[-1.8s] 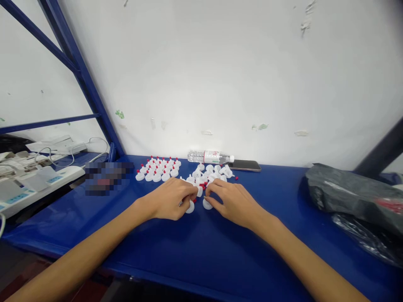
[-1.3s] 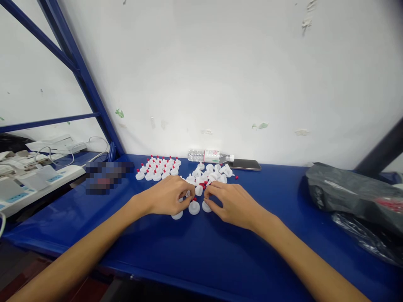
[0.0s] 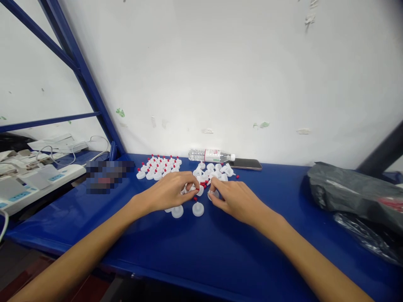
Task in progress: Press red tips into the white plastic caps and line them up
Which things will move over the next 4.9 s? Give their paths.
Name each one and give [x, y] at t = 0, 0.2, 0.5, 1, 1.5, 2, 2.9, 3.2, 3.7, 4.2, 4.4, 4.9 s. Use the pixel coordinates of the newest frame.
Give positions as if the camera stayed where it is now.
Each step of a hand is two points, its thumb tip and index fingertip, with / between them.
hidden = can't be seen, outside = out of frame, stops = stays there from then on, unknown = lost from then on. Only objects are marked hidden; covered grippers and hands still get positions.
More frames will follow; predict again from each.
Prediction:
white plastic nozzle cap: [212, 195] [214, 196] [212, 198] [214, 195] [213, 194] [210, 189] [175, 174] stops
small red tip: [196, 190] [200, 192] [203, 192] [207, 191] [207, 192] [204, 188] hidden hidden hidden hidden hidden hidden
left hand: [197, 192]/[198, 192] [199, 194]/[202, 193] [204, 197]/[206, 197] [203, 196]/[208, 197] [204, 195]/[209, 196] [201, 187]/[205, 187] [170, 171]/[173, 175] [171, 172]/[175, 174] [171, 171]/[176, 170] [172, 172]/[174, 174] [174, 170]/[175, 173] [176, 171]/[176, 171]
right hand: [211, 195]/[213, 194] [208, 197]/[211, 194] [204, 200]/[209, 194] [203, 200]/[211, 191] [203, 199]/[209, 187] [203, 199]/[207, 176] [210, 182]/[208, 178] [212, 182]/[208, 180] [211, 184]/[208, 183] [208, 188]/[206, 186] [201, 201]/[199, 194] [200, 207]/[200, 202]

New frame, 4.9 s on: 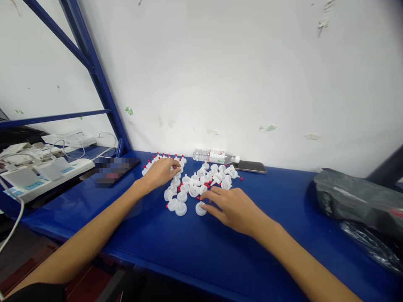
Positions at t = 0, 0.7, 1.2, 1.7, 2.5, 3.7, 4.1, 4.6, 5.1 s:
left hand: [180, 169]/[180, 170] [169, 154]/[170, 155] [173, 158]/[174, 160] [187, 162]/[187, 165] [181, 159]/[178, 166] [174, 161]/[175, 163] [174, 161]/[181, 162] [181, 161]/[181, 156] unknown
right hand: [204, 206]/[204, 201] [203, 207]/[204, 203] [203, 205]/[203, 203] [205, 203]/[204, 202] [210, 201]/[200, 196] stops

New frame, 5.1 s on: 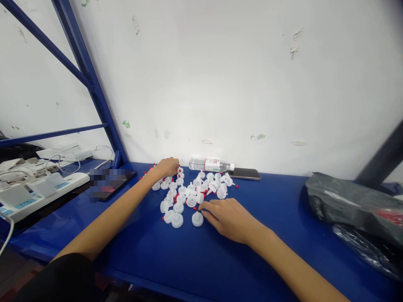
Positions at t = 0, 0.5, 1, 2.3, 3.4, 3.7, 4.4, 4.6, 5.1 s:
white plastic nozzle cap: [198, 219] [198, 219] [198, 219] [198, 219] [198, 219] [198, 219] [198, 219] [198, 219] [215, 197]
right hand: [204, 213]/[202, 213] [204, 212]/[202, 212] [205, 212]/[202, 213] [206, 213]/[203, 214] [205, 213]/[203, 214] [205, 213]/[203, 214] [206, 211]/[206, 213] [202, 212]/[204, 211] [216, 195]/[216, 195]

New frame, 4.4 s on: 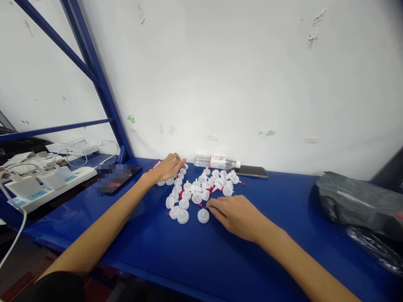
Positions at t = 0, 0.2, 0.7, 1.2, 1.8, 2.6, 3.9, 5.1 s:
white plastic nozzle cap: [203, 216] [203, 216] [222, 194] [223, 196] [222, 202] [221, 198] [140, 190] [143, 187]
small red tip: [201, 205] [201, 205] [201, 205] [201, 204] [209, 194] [214, 195] [139, 183] [141, 181]
left hand: [186, 161]/[186, 169] [187, 163]/[186, 167] [199, 200]/[202, 201] [197, 205]/[202, 206] [206, 197]/[210, 197] [216, 197]/[218, 197] [144, 186]/[141, 188] [169, 207]/[172, 204]
right hand: [212, 208]/[212, 210] [208, 209]/[210, 207] [223, 192]/[223, 192] [221, 194]/[222, 194] [213, 205]/[215, 188] [214, 201]/[214, 180] [214, 190]/[212, 181] [215, 197]/[208, 193]

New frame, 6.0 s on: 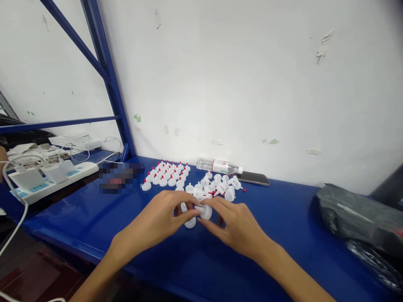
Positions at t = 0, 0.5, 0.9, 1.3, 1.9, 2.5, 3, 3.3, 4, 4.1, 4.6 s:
white plastic nozzle cap: [205, 211] [208, 209] [208, 210] [207, 212] [207, 213] [207, 214] [206, 215] [207, 212] [210, 211] [209, 209] [150, 193]
small red tip: [171, 213] [172, 212] [162, 205] [151, 197] [143, 190] [137, 185] [136, 186] [190, 206] [205, 206] [204, 204] [149, 186]
left hand: [198, 211]/[197, 210] [170, 215]/[168, 218] [166, 219]/[165, 225] [171, 219]/[170, 224] [93, 187]/[94, 187] [133, 188]/[138, 184] [139, 186]/[135, 189] [189, 207]/[186, 205] [205, 209]/[208, 208] [205, 207]/[207, 207] [145, 188]/[149, 193]
right hand: [203, 220]/[201, 205] [206, 216]/[203, 201] [206, 218]/[202, 202] [206, 219]/[202, 203] [206, 222]/[202, 205] [206, 222]/[201, 205] [205, 223]/[201, 206] [207, 219]/[201, 202] [207, 219]/[202, 202] [205, 218]/[201, 202] [212, 207]/[205, 190]

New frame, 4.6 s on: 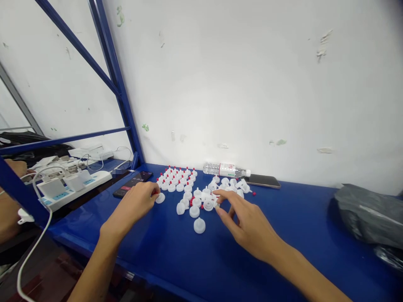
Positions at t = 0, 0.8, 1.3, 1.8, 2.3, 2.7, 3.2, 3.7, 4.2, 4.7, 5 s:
white plastic nozzle cap: [199, 226] [199, 226] [211, 234] stops
white plastic nozzle cap: [181, 208] [181, 208] [182, 208] [172, 219] [175, 224] [186, 225] [203, 225] [212, 225] stops
small red tip: hidden hidden [202, 206] [202, 206] [204, 210] [208, 212] [210, 206] [209, 212] [209, 216] stops
left hand: [155, 193]/[159, 198] [184, 195]/[184, 194] [185, 211]/[182, 207] [175, 221]/[179, 221] [176, 229]/[182, 226] [187, 232]/[193, 226] [205, 231]/[209, 223] [215, 231]/[211, 210] [216, 231]/[213, 207] stops
right hand: [221, 210]/[213, 193] [209, 233]/[198, 220] [212, 223]/[205, 220] [218, 216]/[205, 207] [210, 213]/[205, 210] [213, 214]/[212, 216] [213, 208]/[206, 204] [210, 213]/[210, 213] [210, 219]/[209, 218] [211, 217]/[209, 216] [211, 220]/[209, 219]

